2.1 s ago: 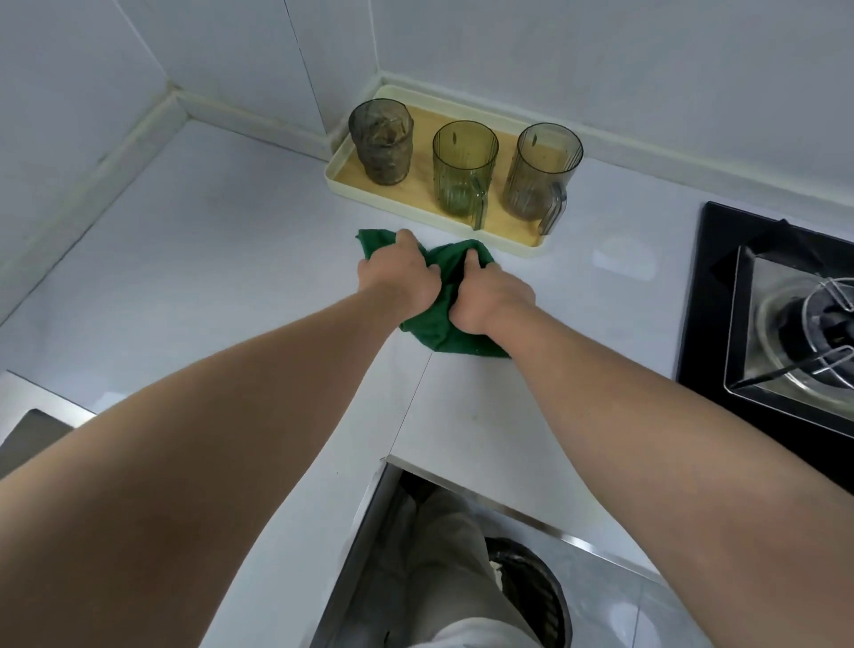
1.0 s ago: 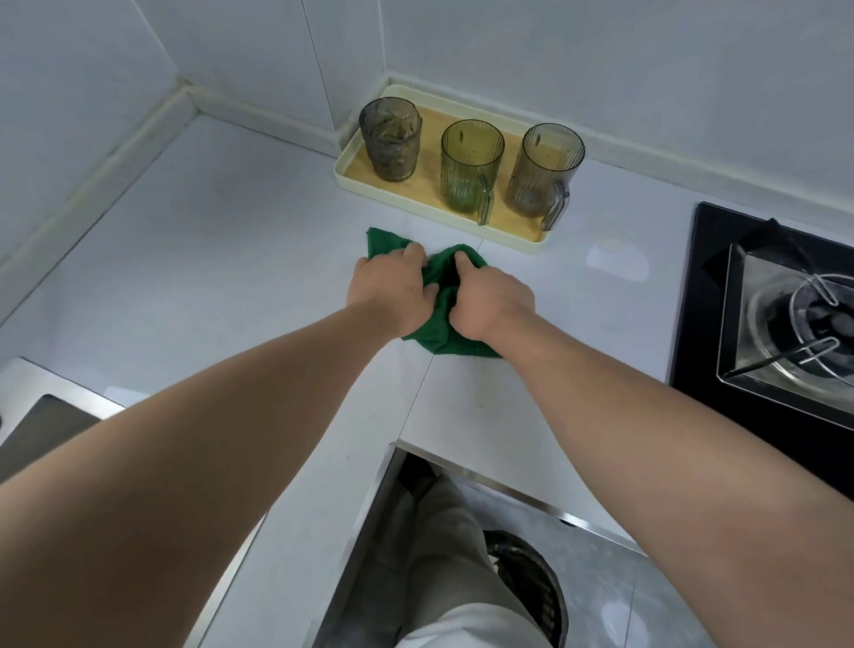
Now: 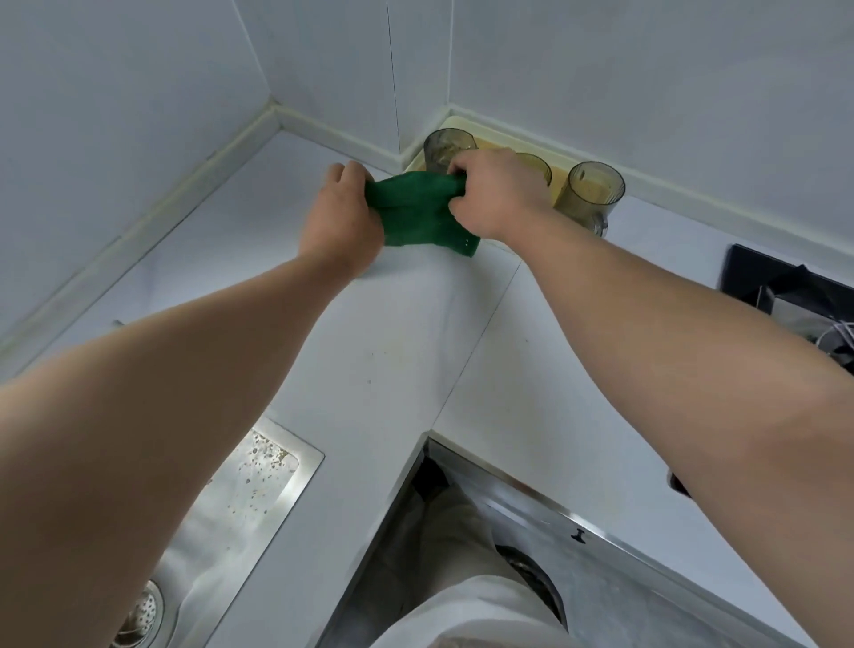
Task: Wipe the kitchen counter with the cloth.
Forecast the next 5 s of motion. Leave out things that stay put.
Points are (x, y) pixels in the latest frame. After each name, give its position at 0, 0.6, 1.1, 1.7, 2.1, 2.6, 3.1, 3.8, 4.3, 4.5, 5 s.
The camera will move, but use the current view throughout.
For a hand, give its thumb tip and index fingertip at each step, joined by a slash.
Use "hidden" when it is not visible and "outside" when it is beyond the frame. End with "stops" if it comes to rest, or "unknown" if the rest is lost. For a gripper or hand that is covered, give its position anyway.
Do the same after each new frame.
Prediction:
green cloth: (419, 211) (416, 241) (474, 289) (512, 395) (449, 325) (273, 333) (319, 421) (383, 397) (443, 379) (478, 389) (541, 428)
left hand: (353, 205)/(366, 194) (407, 261)/(411, 243) (478, 326)/(505, 303) (495, 436)/(535, 414) (407, 314)/(466, 285) (299, 382)/(294, 340) (402, 451)/(376, 467) (445, 454)/(431, 409) (475, 437)/(471, 413) (511, 455)/(507, 419) (577, 500)/(571, 456)
right hand: (466, 196)/(449, 181) (477, 249)/(452, 249) (535, 330)/(533, 331) (576, 463)/(568, 464) (503, 361)/(490, 347) (349, 324)/(316, 318) (364, 381)/(337, 380) (425, 370)/(416, 360) (513, 376)/(506, 379) (549, 389)/(534, 387) (606, 432)/(587, 430)

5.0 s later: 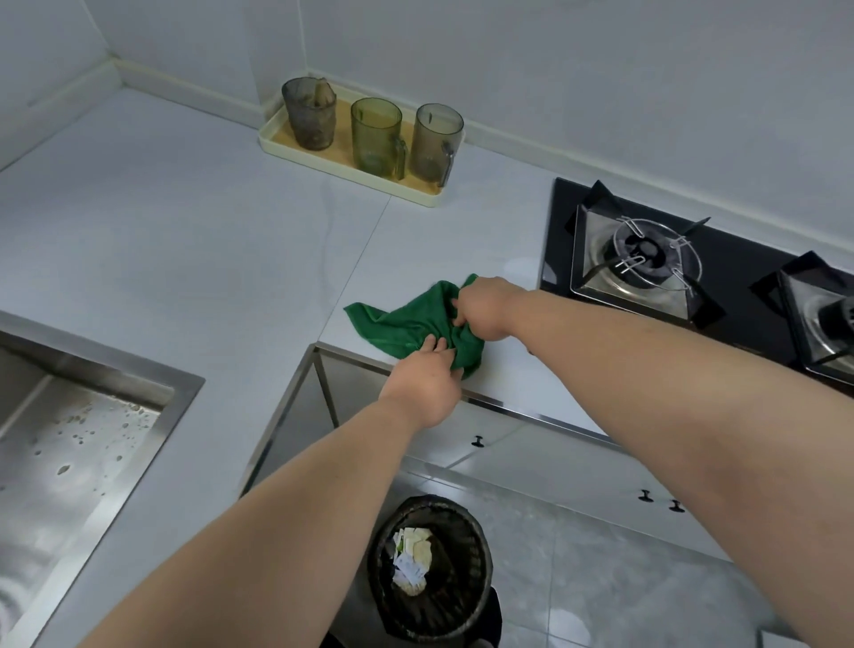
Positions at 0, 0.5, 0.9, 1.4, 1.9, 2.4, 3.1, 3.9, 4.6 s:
green cloth: (420, 322) (436, 316) (469, 262) (522, 249) (530, 241) (543, 250) (520, 292) (529, 270) (432, 504)
left hand: (455, 367)/(448, 339) (432, 330)/(436, 343) (432, 252)/(448, 234) (500, 235)/(511, 202) (499, 236)/(509, 230) (531, 223)/(542, 222) (434, 398)/(451, 415) (426, 556)/(432, 562) (405, 641)/outside
right hand: (475, 317)/(462, 324) (491, 303)/(470, 318) (522, 255)/(479, 221) (529, 205)/(533, 222) (550, 208)/(568, 201) (539, 243)/(564, 206) (540, 297)/(521, 268) (546, 289)/(531, 249) (459, 517)/(425, 482)

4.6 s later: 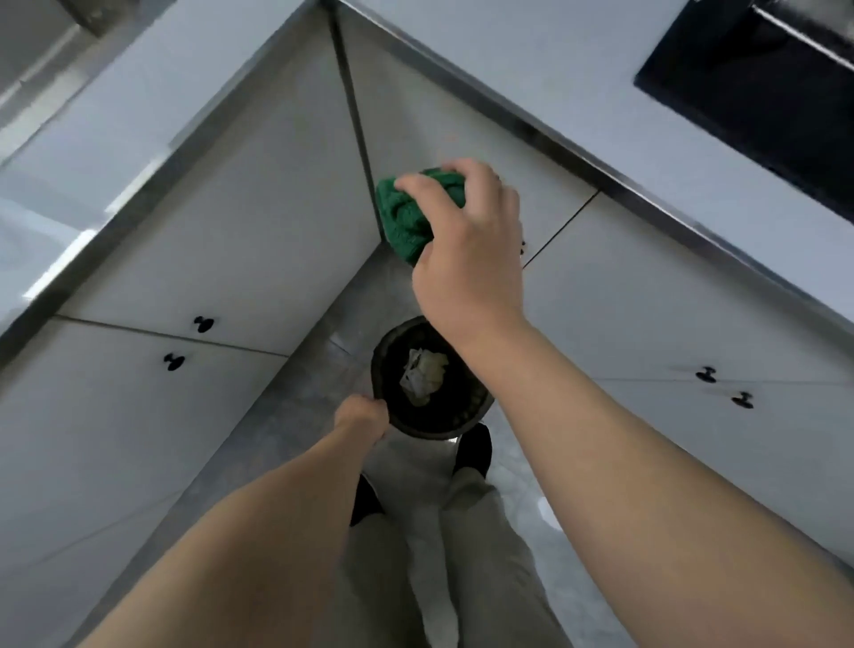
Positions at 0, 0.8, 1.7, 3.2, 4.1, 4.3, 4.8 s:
green cloth: (411, 214) (416, 312) outside (496, 79) (457, 75) outside (466, 59)
trash bin with black liner: (430, 379) (424, 379) (452, 248) (477, 188) (469, 176) stops
left hand: (377, 406)/(381, 418) (404, 384)/(402, 397) (380, 256)/(386, 279) (334, 207)/(351, 245) (330, 201)/(344, 242) (327, 204)/(343, 247) (334, 213)/(348, 253)
right hand: (442, 243)/(409, 182) (439, 331)/(409, 292) outside (511, 13)/outside (506, 63)/(442, 8) outside (509, 54)/outside

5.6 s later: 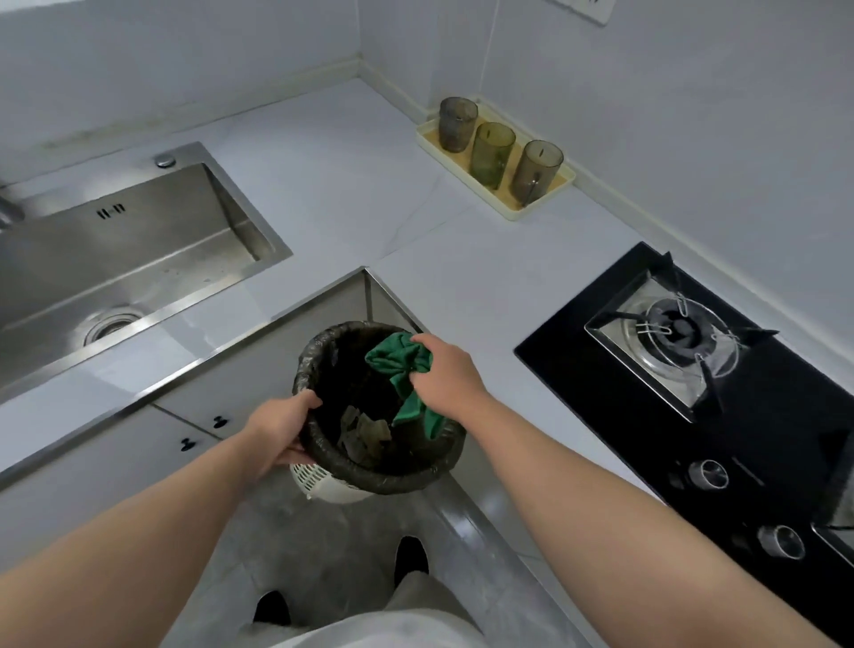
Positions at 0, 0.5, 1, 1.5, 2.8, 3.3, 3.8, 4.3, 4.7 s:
green cloth: (406, 374) (385, 476) (422, 579) (465, 633) outside outside (480, 637) (445, 356) (471, 292)
trash bin with black liner: (380, 409) (362, 479) (400, 567) (446, 597) (485, 643) stops
left hand: (322, 400)/(319, 420) (303, 468)/(300, 482) (364, 549)/(356, 559) (417, 577)/(412, 584) outside outside (439, 589)/(485, 537) (430, 317)/(441, 294) (443, 261)/(482, 252)
right hand: (416, 374)/(409, 336) (380, 473)/(412, 438) (442, 570)/(449, 548) (468, 643)/(495, 614) outside outside outside/(557, 581) (523, 368)/(540, 349) (523, 333)/(516, 285)

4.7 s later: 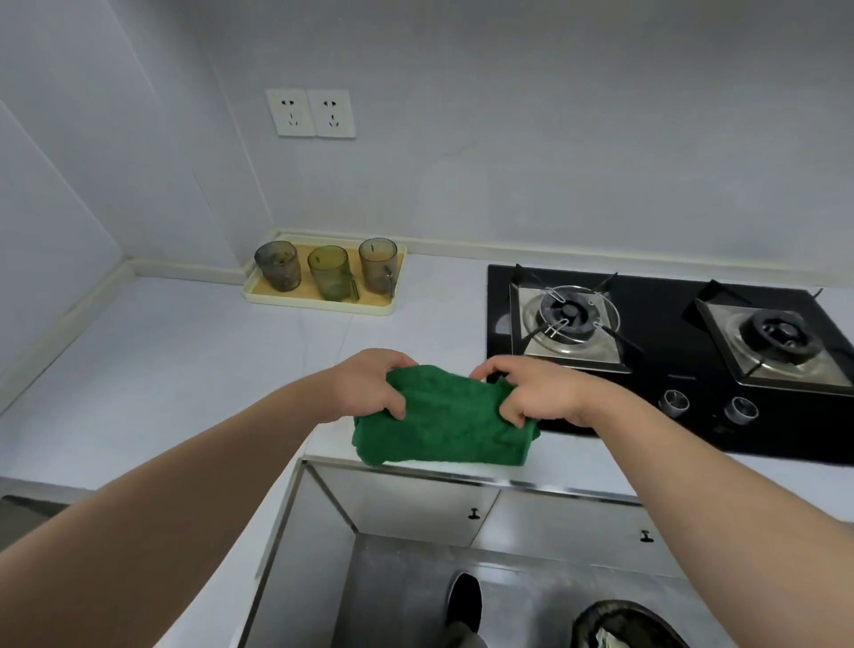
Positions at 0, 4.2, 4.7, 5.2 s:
green cloth: (446, 421) (435, 427) (442, 326) (448, 264)
right hand: (516, 423)/(472, 385) (454, 461)/(460, 462) (464, 285)/(455, 283) (456, 234)/(452, 235)

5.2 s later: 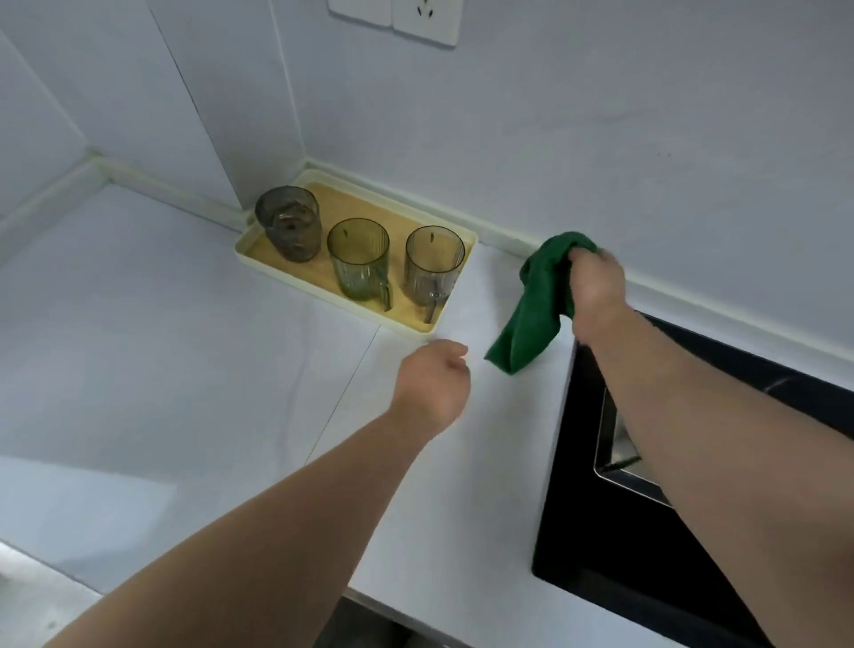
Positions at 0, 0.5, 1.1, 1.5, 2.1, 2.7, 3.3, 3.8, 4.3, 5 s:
green cloth: (540, 299) (476, 300) (457, 412) (449, 503) (39, 383) (165, 430) (367, 500) (454, 559) (572, 615) outside
left hand: (454, 365)/(469, 350) (394, 367)/(399, 336) (394, 405)/(422, 381) (386, 509)/(414, 487) outside/(20, 489) (90, 515)/(121, 446) (296, 559)/(332, 493) (380, 616)/(419, 545) outside/(554, 607) outside
right hand: (570, 258)/(560, 255) (467, 320)/(471, 310) (443, 454)/(433, 432) (436, 558)/(431, 539) (57, 442)/(46, 396) (105, 528)/(107, 457) (295, 576)/(313, 502) (388, 639)/(400, 552) outside/(525, 599) outside

